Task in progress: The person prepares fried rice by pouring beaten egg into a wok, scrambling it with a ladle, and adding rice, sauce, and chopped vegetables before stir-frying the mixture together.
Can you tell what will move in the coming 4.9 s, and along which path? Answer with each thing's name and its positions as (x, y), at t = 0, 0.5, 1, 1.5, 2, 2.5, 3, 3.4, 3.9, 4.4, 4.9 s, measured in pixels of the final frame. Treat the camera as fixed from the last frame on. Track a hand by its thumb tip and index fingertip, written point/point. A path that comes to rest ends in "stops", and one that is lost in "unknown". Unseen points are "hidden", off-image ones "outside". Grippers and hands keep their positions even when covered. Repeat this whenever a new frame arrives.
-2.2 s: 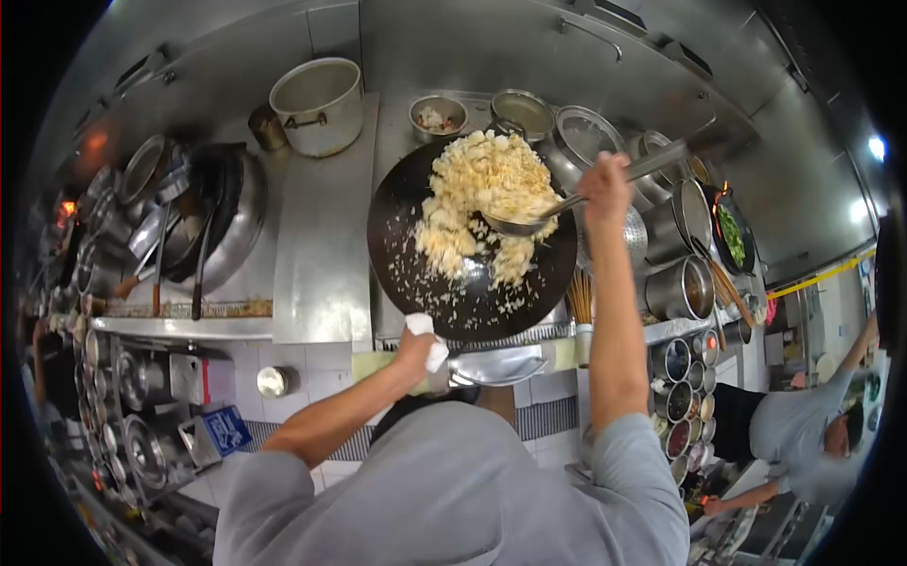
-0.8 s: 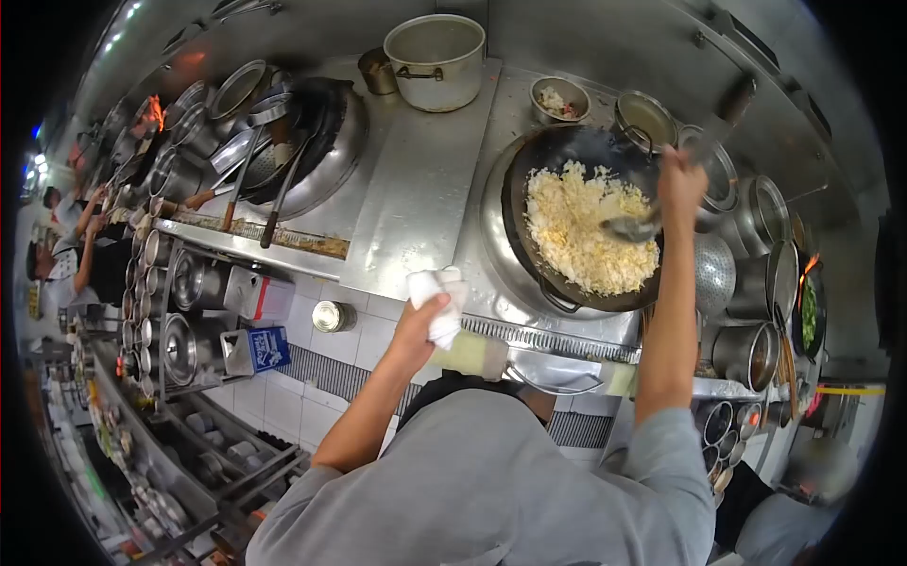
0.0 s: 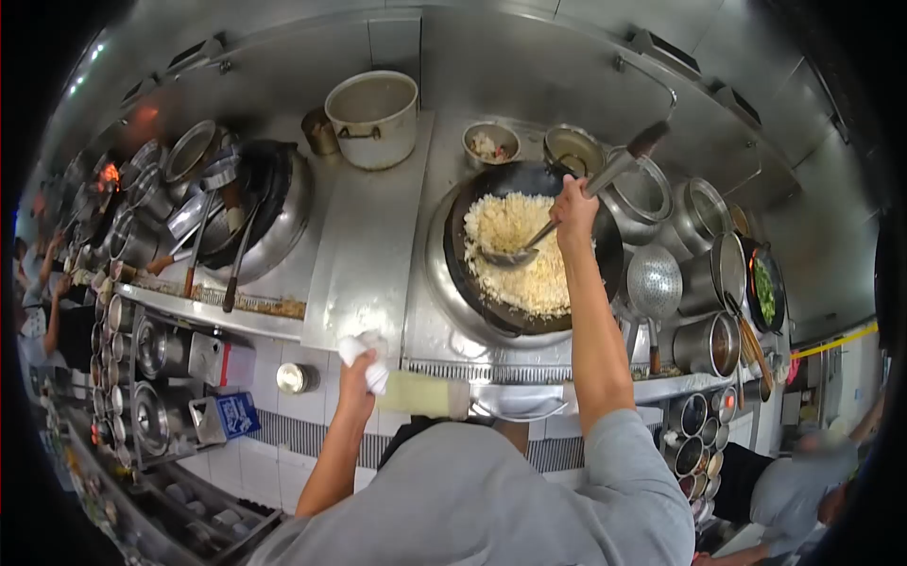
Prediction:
black wok: (533, 248) (533, 248) (537, 252) (513, 291) (517, 279) (528, 260) (533, 246) stops
long-handled steel ladle: (567, 212) (559, 189) (635, 265) (609, 262) (635, 297) (612, 302) (582, 228) (580, 192) (555, 191) (626, 250) (592, 252)
white cloth: (366, 359) (413, 370) (490, 324) (457, 389) (474, 359) (492, 336) (494, 320) (496, 324) (498, 325) (464, 354) (366, 350)
left hand: (371, 351)/(371, 338) (418, 358)/(417, 350) (492, 294)/(500, 306) (473, 376)/(477, 360) (479, 358)/(480, 349) (497, 337)/(496, 328) (500, 315)/(498, 306) (500, 315)/(493, 305) (502, 318)/(495, 310) (468, 332)/(474, 336) (370, 341)/(369, 328)
right hand: (567, 175)/(574, 190) (542, 166)/(550, 178) (637, 231)/(637, 248) (619, 226)/(627, 247) (643, 261)/(643, 283) (628, 263)/(631, 286) (588, 206)/(591, 223) (564, 162)/(572, 173) (559, 158)/(559, 167) (622, 229)/(623, 244) (584, 215)/(591, 232)

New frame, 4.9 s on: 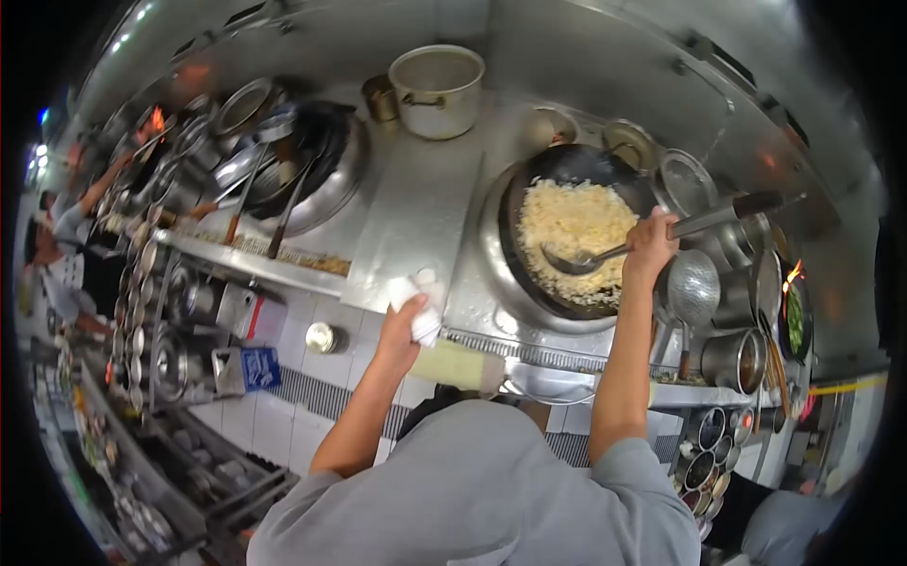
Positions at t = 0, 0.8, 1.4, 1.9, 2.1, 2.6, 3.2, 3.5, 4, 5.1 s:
black wok: (578, 231) (578, 231) (578, 231) (578, 231) (578, 231) (578, 231) (578, 231) (575, 245) (582, 249) (581, 241)
long-handled steel ladle: (646, 239) (612, 179) (668, 264) (617, 203) (648, 208) (629, 184) (699, 247) (683, 258) (636, 311) (632, 287)
white cloth: (415, 307) (377, 351) (416, 329) (425, 345) (438, 339) (529, 304) (538, 303) (534, 315) (535, 317) (490, 336)
left hand: (421, 297)/(421, 285) (380, 335)/(383, 327) (424, 314)/(427, 308) (433, 337)/(433, 326) (445, 327)/(449, 319) (517, 274)/(538, 288) (549, 284)/(550, 290) (548, 302)/(547, 293) (539, 315)/(539, 308) (497, 318)/(504, 318)
right hand: (643, 202)/(648, 220) (618, 154)/(621, 171) (671, 228)/(675, 245) (625, 169)/(633, 183) (633, 174)/(638, 189) (629, 151)/(630, 163) (680, 218)/(681, 233) (703, 228)/(702, 246) (702, 273)/(700, 295) (624, 309)/(629, 301)

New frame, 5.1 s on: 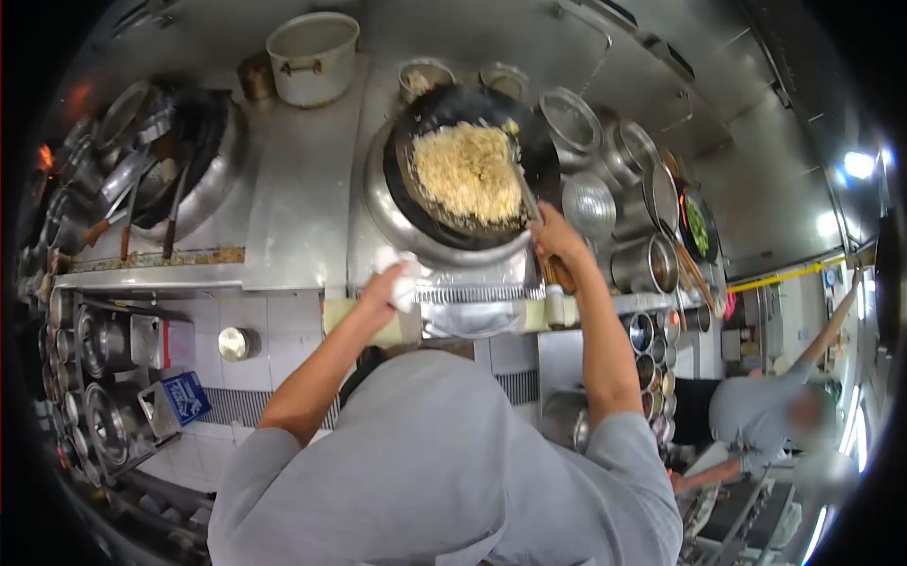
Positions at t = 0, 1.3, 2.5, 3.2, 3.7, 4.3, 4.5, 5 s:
black wok: (472, 167) (479, 181) (466, 204) (472, 173) stops
long-handled steel ladle: (530, 201) (543, 225) (534, 220) (546, 233) (549, 124) (511, 95) (547, 110) (579, 177)
white cloth: (400, 277) (441, 252) (421, 303) (454, 239) (306, 329) (311, 340) (314, 339) (331, 309)
left hand: (402, 257)/(409, 257) (450, 243)/(451, 235) (436, 281)/(440, 270) (456, 231)/(455, 229) (314, 312)/(307, 305) (314, 326)/(307, 321) (318, 323)/(309, 316) (338, 295)/(328, 290)
right hand: (527, 223)/(530, 216) (569, 281)/(565, 244) (556, 282)/(559, 251) (581, 252)/(560, 233) (570, 78)/(572, 95) (502, 74)/(509, 83) (543, 83)/(547, 96) (572, 142)/(575, 158)

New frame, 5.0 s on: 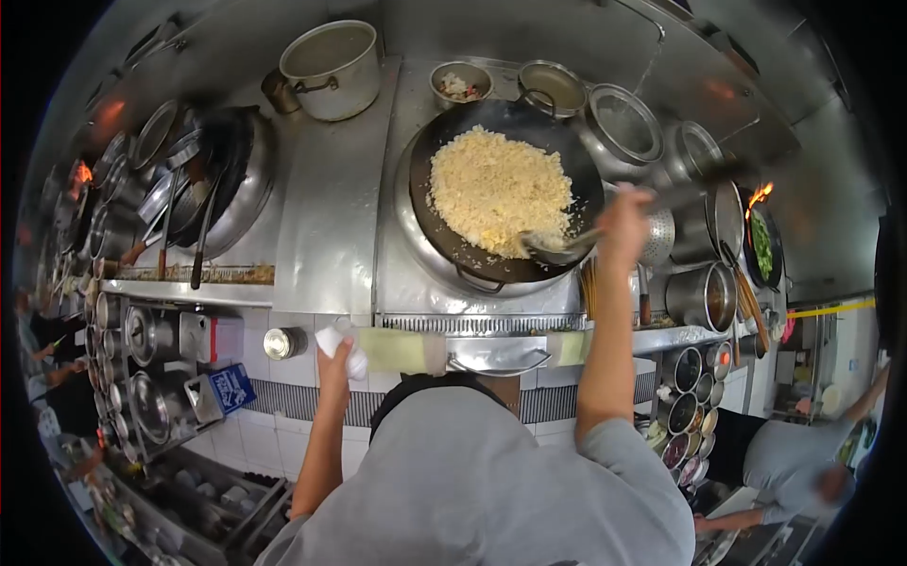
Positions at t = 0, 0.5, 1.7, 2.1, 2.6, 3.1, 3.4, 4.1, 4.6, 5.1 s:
black wok: (506, 192) (506, 192) (506, 192) (506, 192) (506, 194) (508, 188) (486, 206) (495, 208) (511, 186) (511, 213)
long-handled steel ladle: (618, 219) (610, 186) (553, 127) (527, 115) (548, 120) (575, 193) (575, 209) (603, 246) (524, 281) (577, 263)
white cloth: (343, 350) (333, 358) (309, 351) (336, 346) (466, 273) (467, 270) (444, 306) (455, 297) (462, 269) (485, 302)
left hand: (348, 338)/(342, 329) (340, 346)/(336, 334) (313, 338)/(309, 327) (342, 331)/(343, 323) (468, 253)/(471, 258) (473, 258)/(472, 256) (451, 300)/(451, 292) (460, 293)/(457, 285) (472, 255)/(470, 251) (490, 290)/(491, 289)
right hand: (611, 174)/(615, 195) (594, 144)/(604, 167) (531, 93)/(541, 112) (510, 77)/(515, 91) (530, 91)/(539, 106) (573, 174)/(578, 189) (574, 183)/(582, 205) (613, 212)/(612, 233) (546, 302)/(526, 291) (602, 366)/(615, 334)

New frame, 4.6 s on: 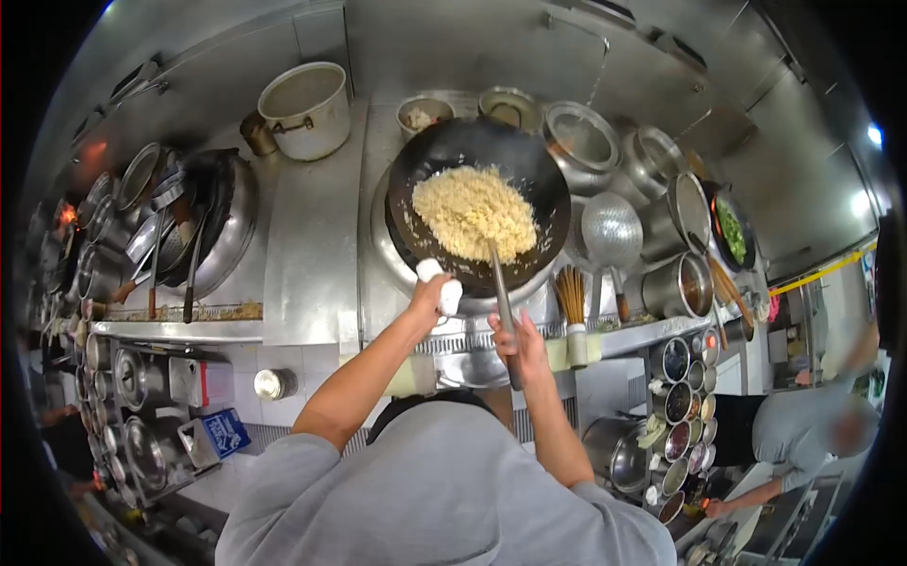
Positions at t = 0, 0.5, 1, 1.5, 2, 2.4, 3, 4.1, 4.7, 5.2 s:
black wok: (479, 207) (483, 232) (485, 345) (498, 322) stops
long-handled steel ladle: (502, 294) (550, 270) (547, 360) (547, 418) (522, 405) stops
white cloth: (441, 286) (466, 313) (458, 444) (447, 485) (463, 491) (473, 495) (408, 503) (337, 497) (407, 455) (484, 486)
steel bowl for chopped vegetables: hidden hidden hidden hidden outside outside outside (571, 428) outside outside
left hand: (449, 272)/(447, 269) (469, 301)/(470, 300) (465, 438)/(462, 432) (459, 476)/(464, 470) (385, 497)/(382, 478) (486, 499)/(492, 484) (423, 512)/(421, 502) (345, 494)/(333, 485) (415, 469)/(414, 461) (483, 495)/(487, 486)
right hand: (523, 304)/(503, 298) (585, 357)/(592, 323) (540, 436)/(554, 409) (574, 505)/(574, 481) outside outside outside (587, 461)/(580, 457) outside outside

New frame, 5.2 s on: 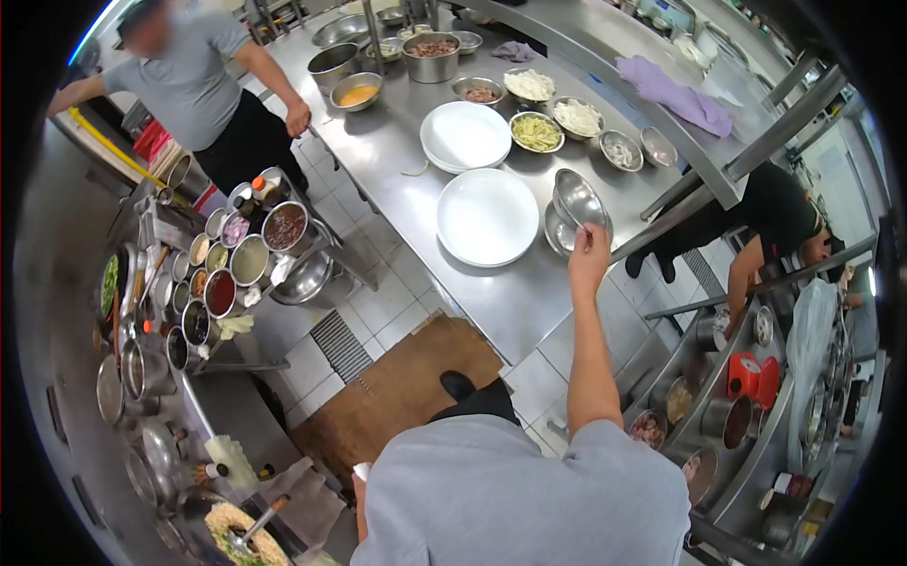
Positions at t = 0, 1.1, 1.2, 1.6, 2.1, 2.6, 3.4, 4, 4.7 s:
black wok: (235, 532) (235, 532) (235, 532) (235, 532) (235, 532) (228, 544) (218, 555) stops
long-handled steel ladle: (259, 525) (259, 525) (259, 525) (259, 525) (263, 516) (218, 522) (226, 549) (226, 549) outside
white cloth: (361, 473) hidden hidden (392, 521) outside (263, 563) outside outside outside
steel bowl for chopped vegetables: (581, 205) (613, 184) (613, 184) hidden hidden hidden hidden hidden hidden
left hand: (371, 468)/(364, 464) (383, 490)/(373, 493) (388, 495)/(378, 498) (390, 515)/(386, 521) outside/(302, 564) outside/(255, 565) outside outside outside
right hand: (581, 226)/(584, 222) (402, 169)/(402, 165) (397, 178)/(397, 176) (214, 377)/(204, 372) (269, 519)/(264, 513) (241, 521)/(225, 518) (278, 464)/(272, 455) (209, 542)/(227, 545) outside

